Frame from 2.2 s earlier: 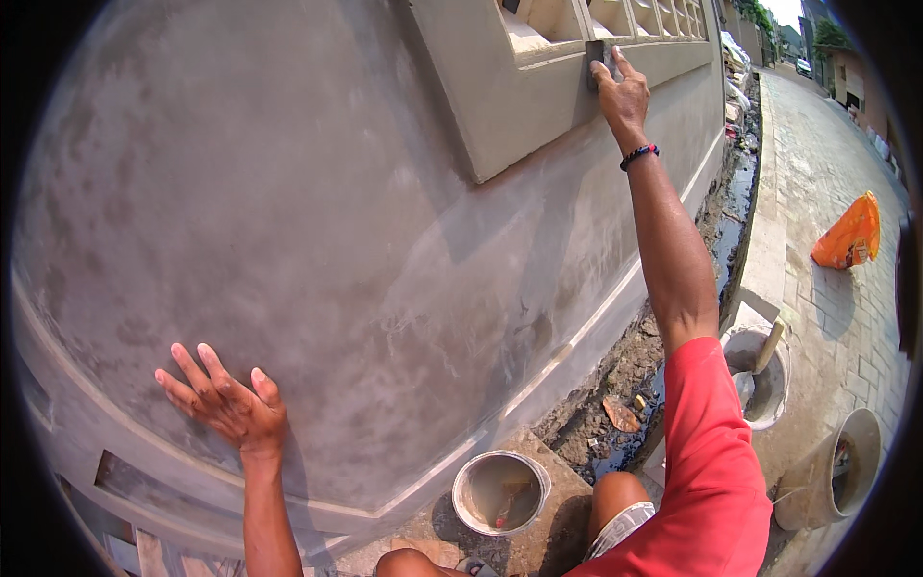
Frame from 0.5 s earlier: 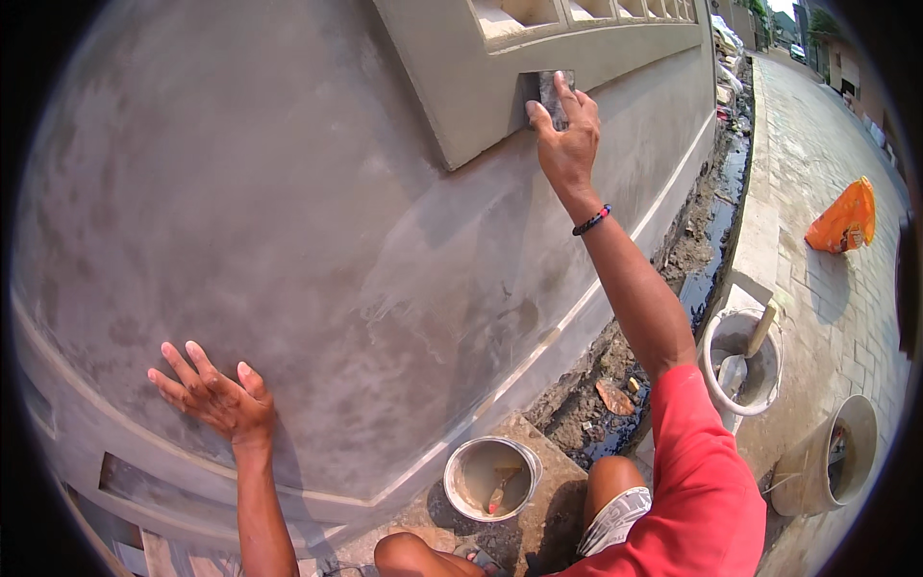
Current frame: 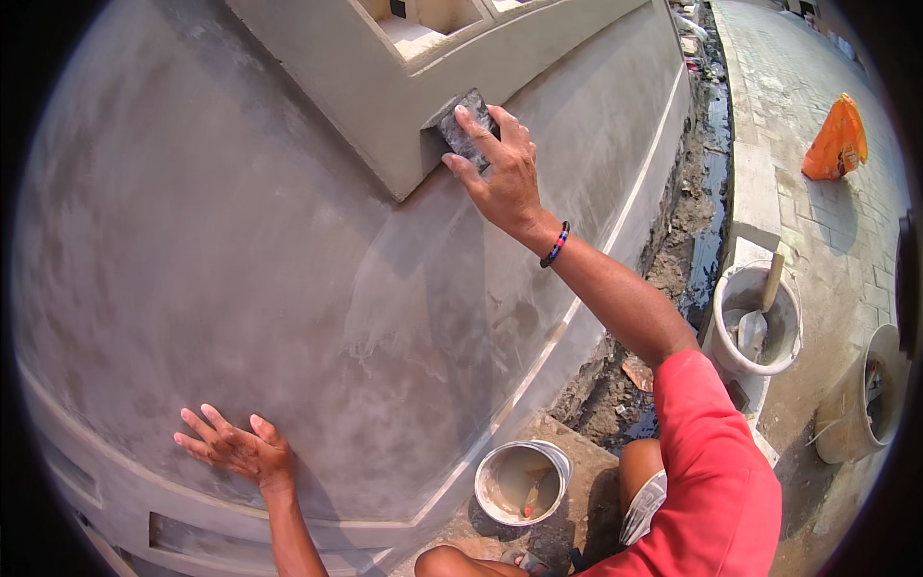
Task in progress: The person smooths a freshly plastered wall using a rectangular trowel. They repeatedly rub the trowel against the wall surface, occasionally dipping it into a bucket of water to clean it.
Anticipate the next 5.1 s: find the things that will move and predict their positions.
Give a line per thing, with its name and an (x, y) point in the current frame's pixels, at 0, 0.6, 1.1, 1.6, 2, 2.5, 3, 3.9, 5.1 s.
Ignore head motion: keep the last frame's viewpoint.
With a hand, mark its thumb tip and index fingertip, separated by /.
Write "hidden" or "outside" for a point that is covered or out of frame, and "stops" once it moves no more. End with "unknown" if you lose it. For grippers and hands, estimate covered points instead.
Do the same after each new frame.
dark gray rectangular sponge float (trowel): (463, 131) (556, 62) (533, 113) (512, 123) (484, 150) (451, 185) (461, 177) (532, 105) (471, 136)
right hand: (465, 137)/(478, 93) (552, 52)/(573, 40) (553, 101)/(540, 105) (533, 113)/(519, 111) (508, 140)/(491, 136) (475, 177)/(467, 171) (485, 170)/(505, 154) (520, 114)/(560, 86) (463, 183)/(463, 142)

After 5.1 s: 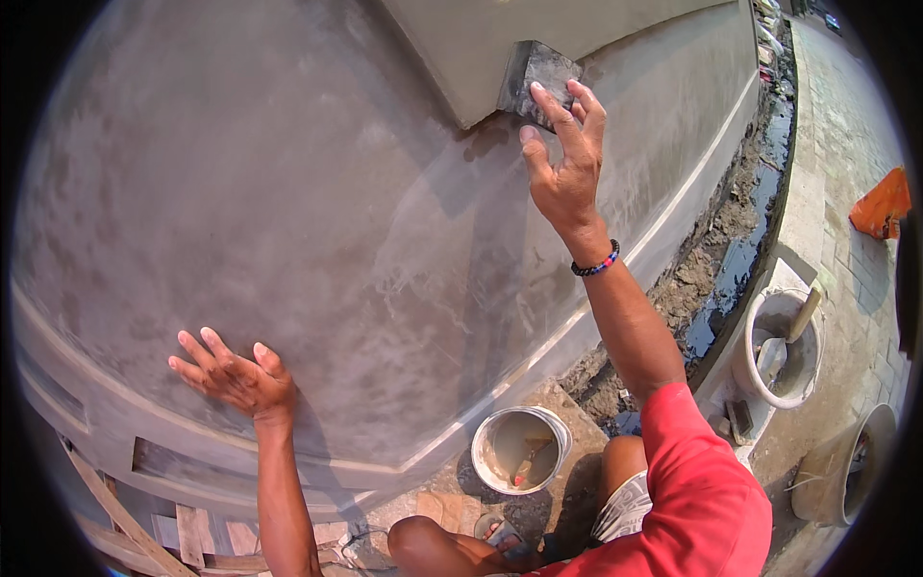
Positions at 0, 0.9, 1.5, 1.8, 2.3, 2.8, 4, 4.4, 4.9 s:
dark gray rectangular sponge float (trowel): (541, 84) (519, 90) (627, 17) (635, 76) (553, 120) (554, 107) (564, 162) (515, 142) (509, 127)
right hand: (523, 132)/(531, 88) (507, 128)/(512, 76) (627, 20)/(642, 4) (663, 78)/(645, 73) (590, 118)/(572, 105) (543, 126)/(580, 76) (599, 167)/(587, 136) (538, 139)/(543, 134) (528, 123)/(518, 116)

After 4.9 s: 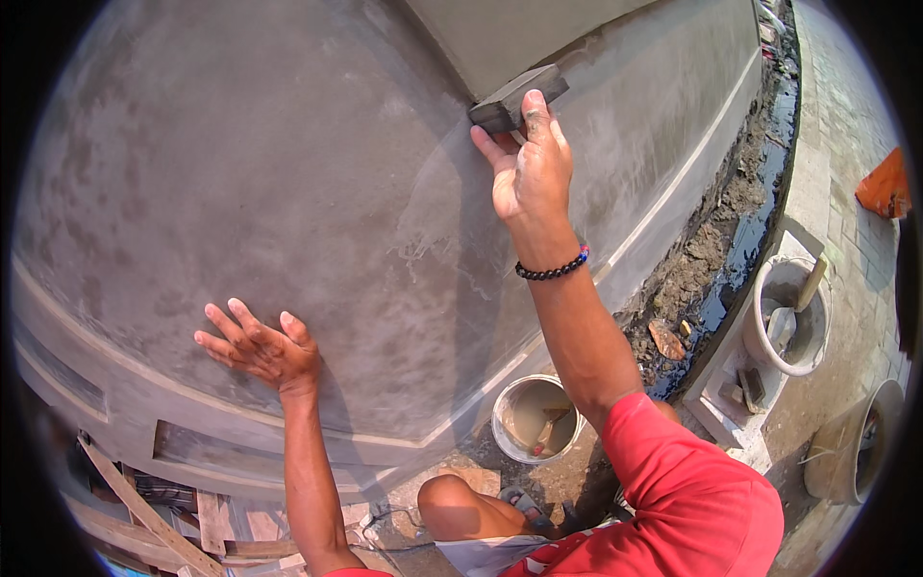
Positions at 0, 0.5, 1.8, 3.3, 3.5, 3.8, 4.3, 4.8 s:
dark gray rectangular sponge float (trowel): (518, 100) (551, 81) (546, 44) outside outside (491, 1) outside outside
right hand: (535, 94)/(525, 90) (566, 78)/(559, 73) (533, 70)/(557, 23) (451, 16)/outside unknown

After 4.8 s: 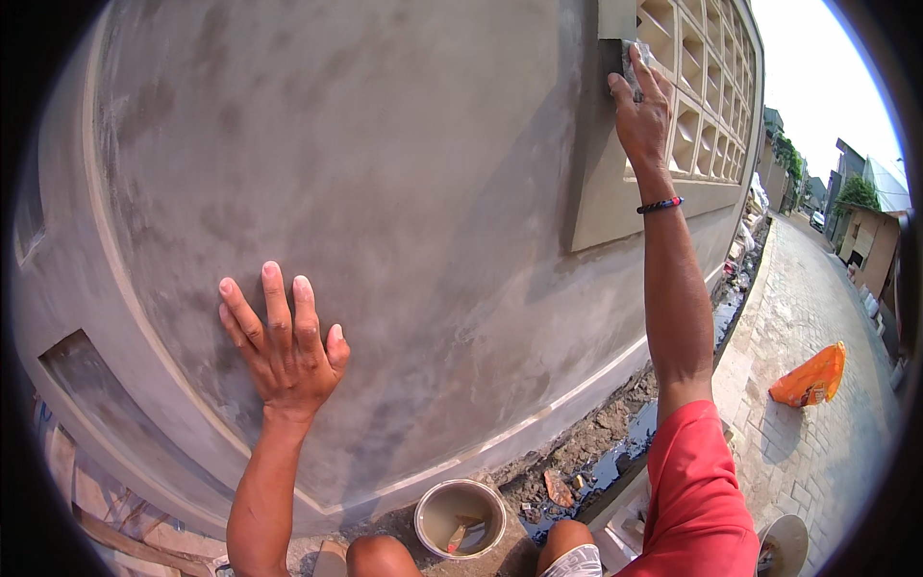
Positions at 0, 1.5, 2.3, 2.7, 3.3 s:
dark gray rectangular sponge float (trowel): (630, 68) (617, 321) (585, 406) (557, 426) (736, 548)
left hand: (326, 322)/(298, 275) (339, 314)/(318, 267) (336, 322)/(314, 273) (331, 363)/(312, 310) (240, 568)/(243, 489)
right hand: (611, 76)/(630, 47) (633, 334)/(627, 307) (609, 407)/(586, 401) (582, 419)/(557, 424) (739, 533)/(727, 543)

